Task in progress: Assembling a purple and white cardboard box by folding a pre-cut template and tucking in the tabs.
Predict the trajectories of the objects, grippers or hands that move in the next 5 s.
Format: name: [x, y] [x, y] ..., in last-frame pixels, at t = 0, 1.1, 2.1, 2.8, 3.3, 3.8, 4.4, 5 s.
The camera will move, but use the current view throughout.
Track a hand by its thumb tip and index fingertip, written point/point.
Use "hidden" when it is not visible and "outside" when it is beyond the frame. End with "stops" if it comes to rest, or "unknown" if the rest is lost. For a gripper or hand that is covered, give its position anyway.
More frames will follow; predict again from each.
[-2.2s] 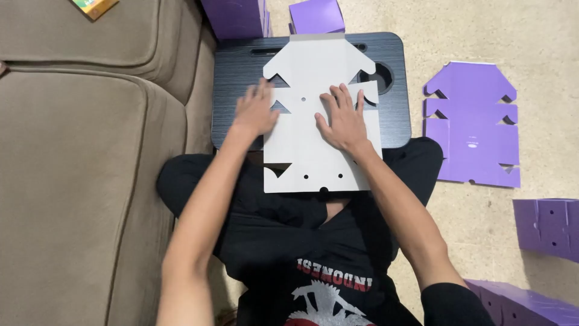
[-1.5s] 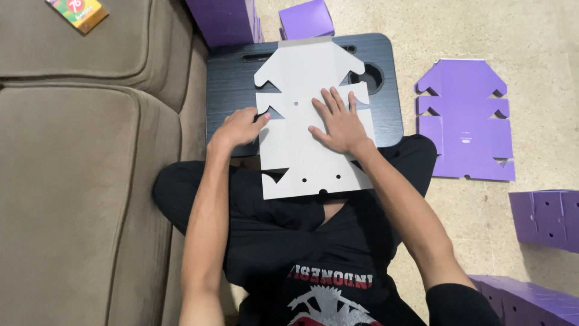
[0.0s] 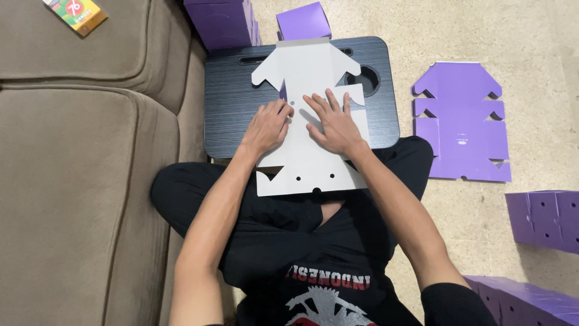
left hand: [288, 119]/[289, 119] [288, 106]/[290, 99] [286, 102]/[286, 95] [287, 111]/[286, 97] [283, 100]/[286, 94] [284, 106]/[285, 94] [284, 114]/[286, 97] [284, 105]/[287, 97]

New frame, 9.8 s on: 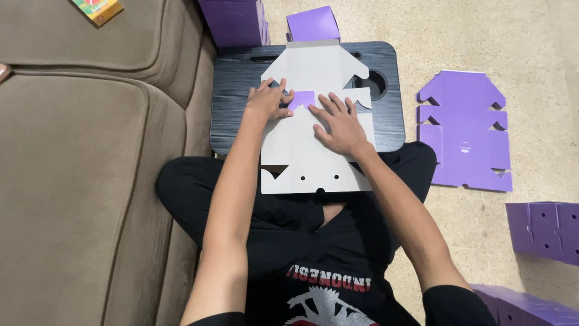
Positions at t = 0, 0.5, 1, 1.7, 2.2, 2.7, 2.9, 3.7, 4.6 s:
left hand: [293, 114]/[293, 100] [294, 115]/[292, 102] [291, 104]/[291, 100] [294, 113]/[293, 98] [300, 115]/[281, 75] [277, 99]/[275, 78] [331, 144]/[329, 134] [336, 145]/[346, 131] [340, 136]/[336, 105]
right hand: [312, 126]/[308, 108] [313, 126]/[308, 108] [313, 126]/[308, 108] [314, 126]/[308, 108] [318, 121]/[315, 103] [332, 113]/[323, 111] [349, 100]/[342, 94] [366, 151]/[376, 132] [339, 144]/[334, 141]

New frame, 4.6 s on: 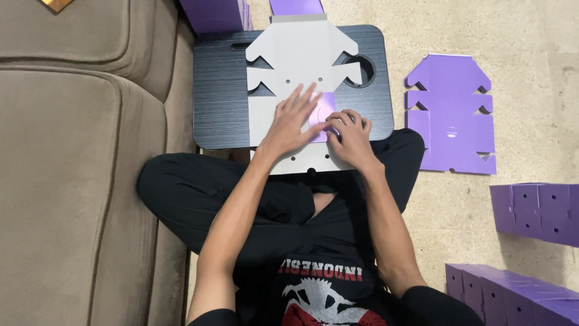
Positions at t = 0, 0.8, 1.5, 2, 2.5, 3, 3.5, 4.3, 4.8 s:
left hand: [329, 126]/[324, 93] [321, 125]/[322, 106] [325, 112]/[329, 87] stops
right hand: [328, 133]/[324, 131] [330, 87]/[354, 62] [330, 87]/[357, 64] [330, 87]/[352, 62] [332, 100]/[351, 67] [333, 125]/[345, 84] [336, 136]/[338, 89] [327, 95]/[332, 75] [331, 89]/[346, 56]

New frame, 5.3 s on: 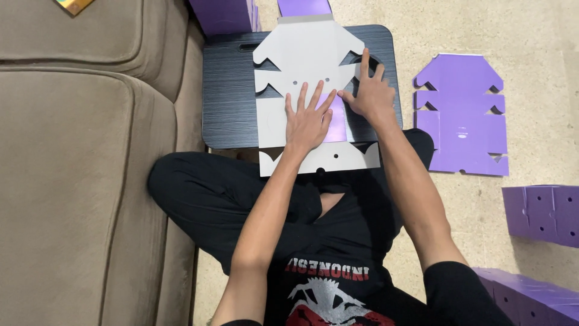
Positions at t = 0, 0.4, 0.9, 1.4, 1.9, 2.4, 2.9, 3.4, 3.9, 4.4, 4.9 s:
right hand: [337, 91]/[367, 50] [339, 110]/[357, 67] [338, 131]/[348, 86] [340, 132]/[338, 100] [339, 139]/[339, 99] [337, 109]/[337, 91] [339, 127]/[340, 111] [337, 149]/[343, 135] [334, 151]/[341, 140] [336, 154]/[342, 143] [338, 154]/[346, 145]

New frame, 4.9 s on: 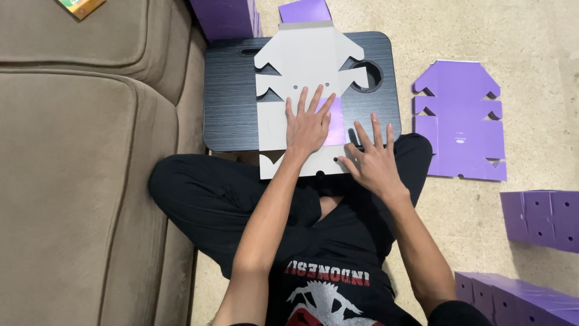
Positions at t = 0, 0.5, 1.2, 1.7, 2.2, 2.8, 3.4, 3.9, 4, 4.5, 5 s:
left hand: [329, 113]/[335, 95] [317, 97]/[320, 78] [322, 102]/[330, 96] [326, 118]/[331, 107] [285, 121]/[270, 101] [277, 114]/[280, 90] [303, 128]/[293, 108] [296, 127]/[293, 104] [297, 131]/[293, 104] [294, 121]/[294, 105] [295, 130]/[294, 105]
right hand: [338, 158]/[346, 149] [306, 182]/[301, 173] [309, 136]/[327, 103] [313, 134]/[328, 105] [312, 129]/[329, 102] [313, 126]/[327, 107] [301, 136]/[304, 106] stops

